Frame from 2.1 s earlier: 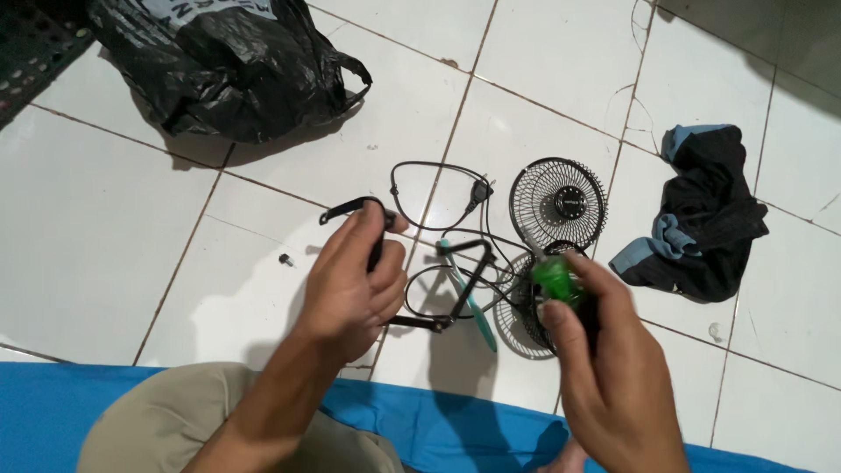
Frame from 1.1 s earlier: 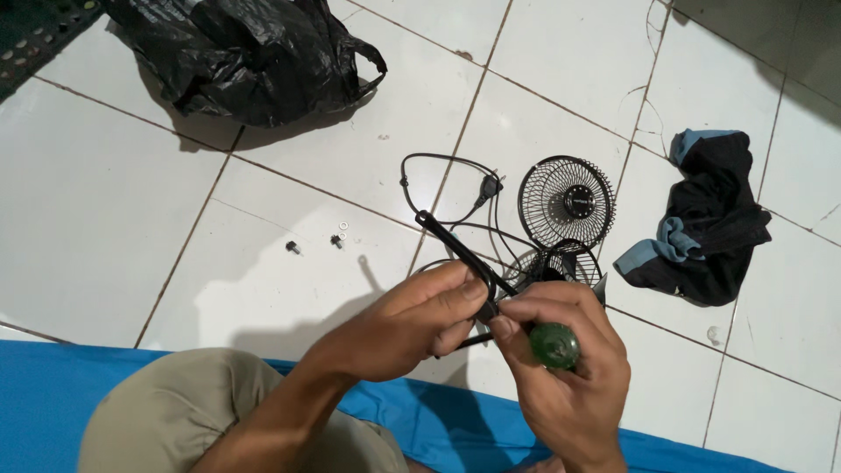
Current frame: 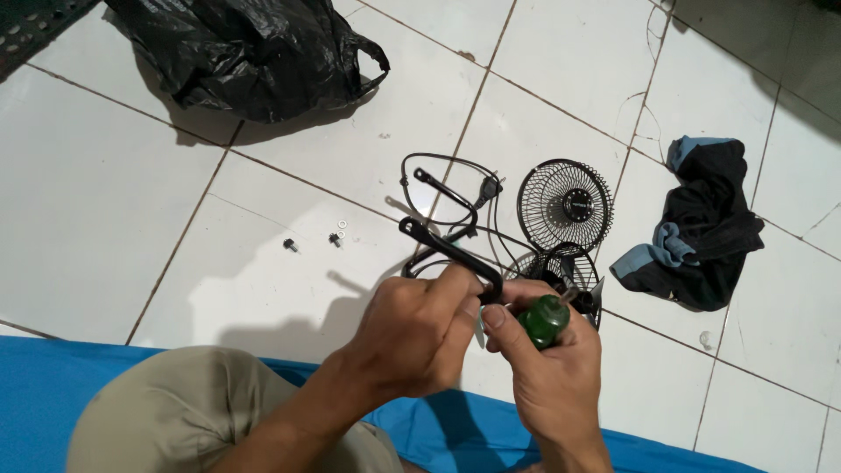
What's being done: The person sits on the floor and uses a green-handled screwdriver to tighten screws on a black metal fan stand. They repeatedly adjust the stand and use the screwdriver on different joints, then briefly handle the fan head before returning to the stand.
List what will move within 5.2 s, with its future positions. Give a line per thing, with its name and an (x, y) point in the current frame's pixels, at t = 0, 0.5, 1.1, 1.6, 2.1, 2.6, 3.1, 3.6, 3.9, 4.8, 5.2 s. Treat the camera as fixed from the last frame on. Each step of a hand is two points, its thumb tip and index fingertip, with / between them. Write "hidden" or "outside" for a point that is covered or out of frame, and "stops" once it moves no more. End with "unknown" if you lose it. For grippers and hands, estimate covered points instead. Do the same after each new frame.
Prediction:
black metal fan stand: (447, 250) (455, 261) (441, 330) (447, 324) (454, 324) (457, 331) (457, 324) (435, 299) (432, 289) (405, 258) (400, 253)
green-handled screwdriver: (544, 321) (539, 351) (583, 312) (600, 318) (605, 314) (605, 315) (599, 305) (532, 310) (526, 313) (549, 304) (547, 300)
left hand: (469, 305)/(467, 297) (458, 316)/(454, 317) (369, 219)/(392, 247) (367, 200)/(400, 218) (374, 201)/(404, 220) (375, 203)/(408, 222) (384, 209)/(407, 228) (329, 216)/(365, 244) (322, 237)/(359, 280) (383, 320)/(365, 319) (435, 370)/(410, 333)
right hand: (492, 313)/(499, 294) (475, 332)/(501, 301) (531, 290)/(542, 267) (545, 296)/(559, 267) (548, 292)/(561, 262) (553, 292)/(562, 264) (547, 288)/(557, 262) (483, 321)/(515, 248) (477, 320)/(512, 245) (485, 303)/(525, 245) (484, 299)/(525, 244)

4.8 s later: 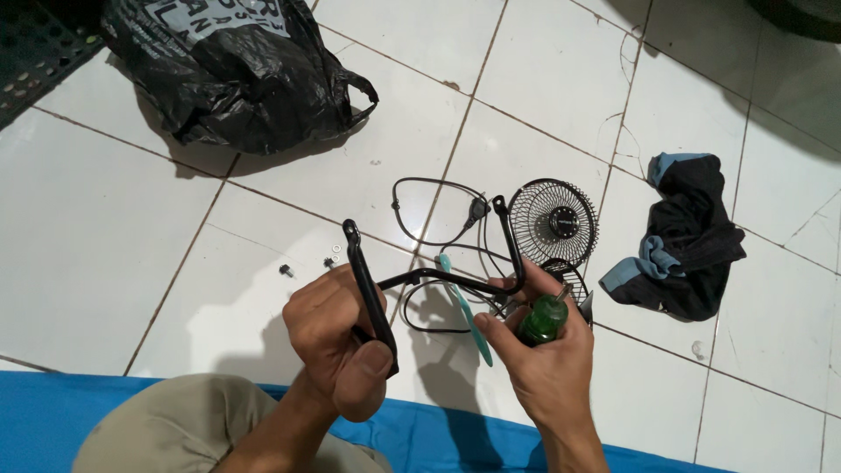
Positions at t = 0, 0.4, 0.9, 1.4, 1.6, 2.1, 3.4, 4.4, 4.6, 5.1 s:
black metal fan stand: (401, 279) (396, 273) (402, 280) (406, 290) (397, 305) (385, 399) (368, 389) (444, 340) (441, 386) (398, 407)
green-handled screwdriver: (543, 318) (541, 314) (541, 309) (551, 301) (545, 304) (526, 308) (479, 335) (526, 322) (533, 339) (559, 312)
left hand: (382, 340)/(364, 339) (433, 387)/(408, 351) (467, 404)/(410, 371) (317, 229)/(375, 252) (372, 220)/(387, 239) (470, 291)/(491, 293) (417, 254)/(441, 276) (440, 267)/(452, 274) (451, 300)/(459, 296) (491, 338)/(497, 331)
right hand: (480, 319)/(516, 261) (480, 315)/(517, 260) (493, 305)/(510, 271) (518, 288)/(516, 295) (511, 291)/(510, 295) (496, 310)/(500, 289) (506, 347)/(478, 316) (487, 336)/(498, 323) (478, 347)/(502, 341) (504, 311)/(528, 319)

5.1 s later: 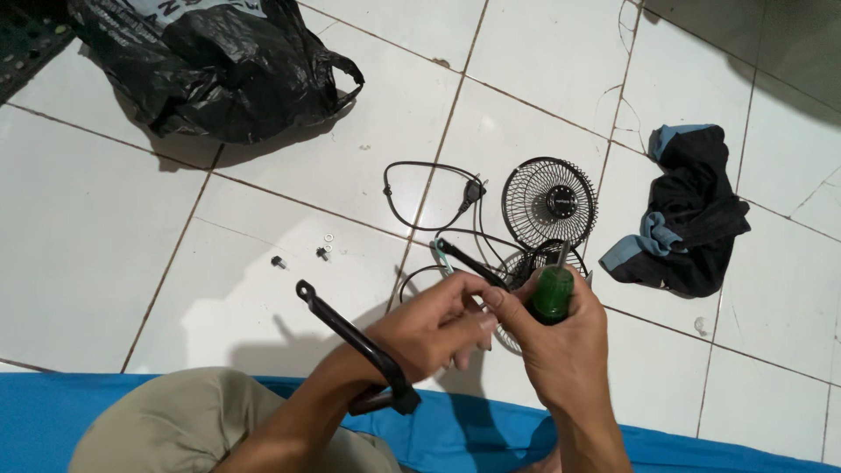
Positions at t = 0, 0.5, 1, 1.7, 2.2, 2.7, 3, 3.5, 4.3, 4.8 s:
black metal fan stand: (392, 392) (352, 364) (347, 369) (334, 378) (334, 380) (353, 377) (356, 374) (367, 376) (363, 380) (361, 382)
green-handled screwdriver: (553, 290) (483, 297) (487, 297) (491, 316) (487, 311) (484, 301) (491, 299) (496, 302) (502, 311) (486, 308)
small black rubber foot: hidden (420, 234) (430, 246) (439, 263) (439, 265) (439, 254) (439, 251) (446, 256) (457, 267) (461, 266)
left hand: (483, 320)/(491, 312) (398, 229)/(433, 241) (409, 236)/(441, 255) (420, 261)/(428, 286) (425, 260)/(417, 291) (430, 255)/(430, 278) (425, 255)/(429, 275) (436, 257)/(442, 281) (450, 272)/(462, 271) (446, 288)/(463, 261)
right hand: (497, 292)/(521, 299) (487, 315)/(480, 286) (483, 329)/(486, 282) (524, 320)/(484, 304) (482, 327)/(479, 288) (502, 305)/(482, 297) (486, 316)/(507, 277) (487, 316)/(509, 279) (478, 325)/(492, 272) (469, 321)/(472, 261)

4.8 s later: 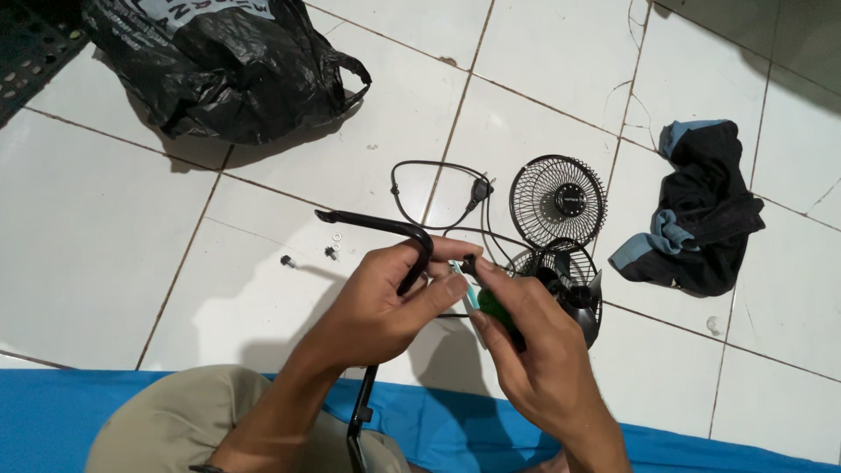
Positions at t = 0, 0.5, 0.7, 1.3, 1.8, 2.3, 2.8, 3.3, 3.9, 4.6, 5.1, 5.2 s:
black metal fan stand: (369, 378) (358, 374) (383, 372) (426, 378) (443, 383) (456, 365) (398, 353) (393, 368) (394, 374) (380, 391) stops
green-handled screwdriver: (494, 305) (500, 296) (492, 289) (511, 293) (473, 299) (477, 292) (428, 333) (432, 362) stops
teal toothbrush: (470, 296) (470, 296) (470, 296) (470, 296) (470, 296) (470, 296) (470, 296) (466, 286) (519, 265) (508, 274) (493, 261) (499, 265)
small black rubber foot: (469, 264) (458, 272) (456, 274) (460, 270) (462, 261) (420, 225) (409, 234) (402, 244) (423, 267) (425, 257) stops
left hand: (454, 285)/(471, 259) (443, 273)/(445, 268) (442, 274)/(437, 270) (439, 278)/(442, 258) (465, 277)/(470, 252) (416, 233)/(434, 227) (399, 239)/(433, 244) (385, 243)/(420, 259) (409, 265)/(431, 288) (410, 255)/(428, 281) (408, 251)/(419, 279) (407, 251)/(417, 279)
right hand: (477, 318)/(480, 259) (480, 311)/(472, 271) (486, 306)/(469, 274) (483, 305)/(473, 272) (457, 322)/(470, 262) (475, 317)/(477, 282) (422, 364)/(425, 319) (461, 305)/(477, 284) (500, 289)/(510, 263) (486, 288)/(495, 265) (493, 277)/(492, 258) (497, 278)/(497, 255)

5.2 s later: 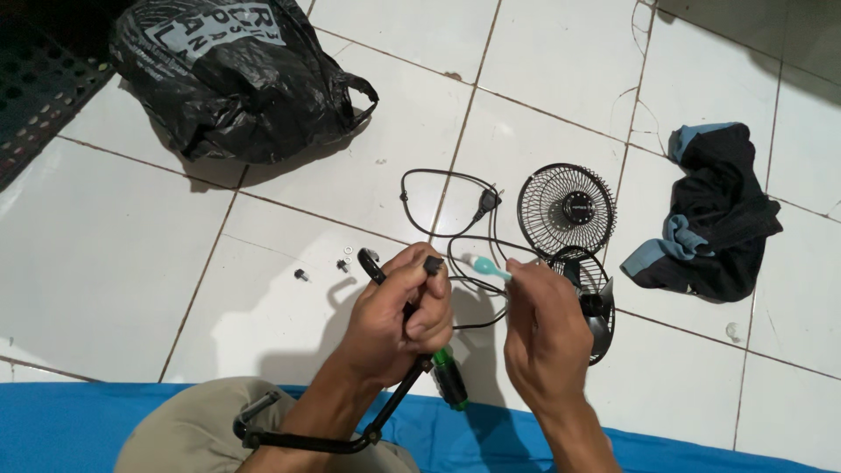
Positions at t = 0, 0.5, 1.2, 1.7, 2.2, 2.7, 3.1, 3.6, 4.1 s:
black metal fan stand: (398, 397) (400, 393) (395, 398) (391, 406) (394, 416) (393, 419) (393, 419) (392, 416) (395, 393)
teal toothbrush: (509, 277) (492, 284) (492, 293) (514, 271) (524, 294) (527, 295) (536, 284) (526, 294) (518, 271)
small black rubber foot: (432, 265) (436, 264) (434, 259) (471, 285) (502, 325) (505, 335) (505, 338) (504, 331) (444, 258)
left hand: (421, 260)/(432, 287) (421, 258)/(435, 287) (418, 252)/(428, 282) (457, 280)/(462, 307) (487, 317)/(484, 346) (492, 322)/(488, 353) (495, 325)/(489, 354) (488, 320)/(487, 348) (431, 257)/(438, 281)
right hand: (511, 285)/(510, 263) (495, 292)/(491, 271) (493, 291)/(488, 267) (524, 277)/(522, 248) (530, 295)/(500, 276) (517, 306)/(502, 290) (523, 298)/(508, 286) (515, 300)/(500, 289) (509, 279)/(505, 268)

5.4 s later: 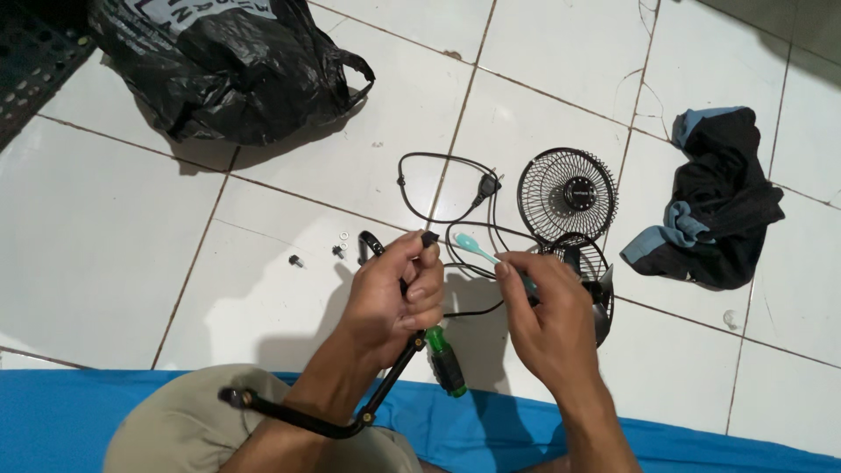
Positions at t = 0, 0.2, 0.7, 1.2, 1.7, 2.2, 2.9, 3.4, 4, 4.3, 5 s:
black metal fan stand: (392, 378) (400, 373) (405, 389) (390, 397) (397, 397) (393, 392) (403, 381) (405, 382) (406, 382) (407, 385) (388, 399)
teal toothbrush: (506, 268) (473, 280) (513, 314) (519, 308) (516, 307) (492, 303) hidden hidden hidden (496, 311) (511, 320)
small black rubber foot: (430, 238) (436, 237) (473, 263) (483, 270) (483, 271) (486, 273) (462, 275) (459, 276) (457, 277) (453, 280) (465, 294)
left hand: (416, 234)/(425, 263) (418, 234)/(436, 259) (457, 259)/(470, 279) (473, 279)/(475, 290) (475, 283)/(471, 285) (439, 244)/(448, 259) (425, 233)/(470, 234) (432, 236)/(471, 236) (430, 240)/(473, 240) (431, 241)/(471, 238) (444, 266)/(486, 249)
right hand: (500, 270)/(500, 260) (475, 289)/(479, 277) (474, 291)/(486, 266) (490, 282)/(494, 264) (493, 277)/(495, 262) (497, 275)/(496, 260) (477, 283)/(472, 268) (475, 283)/(469, 267) (469, 286)/(469, 269) (465, 292)/(465, 268) (469, 315)/(496, 282)

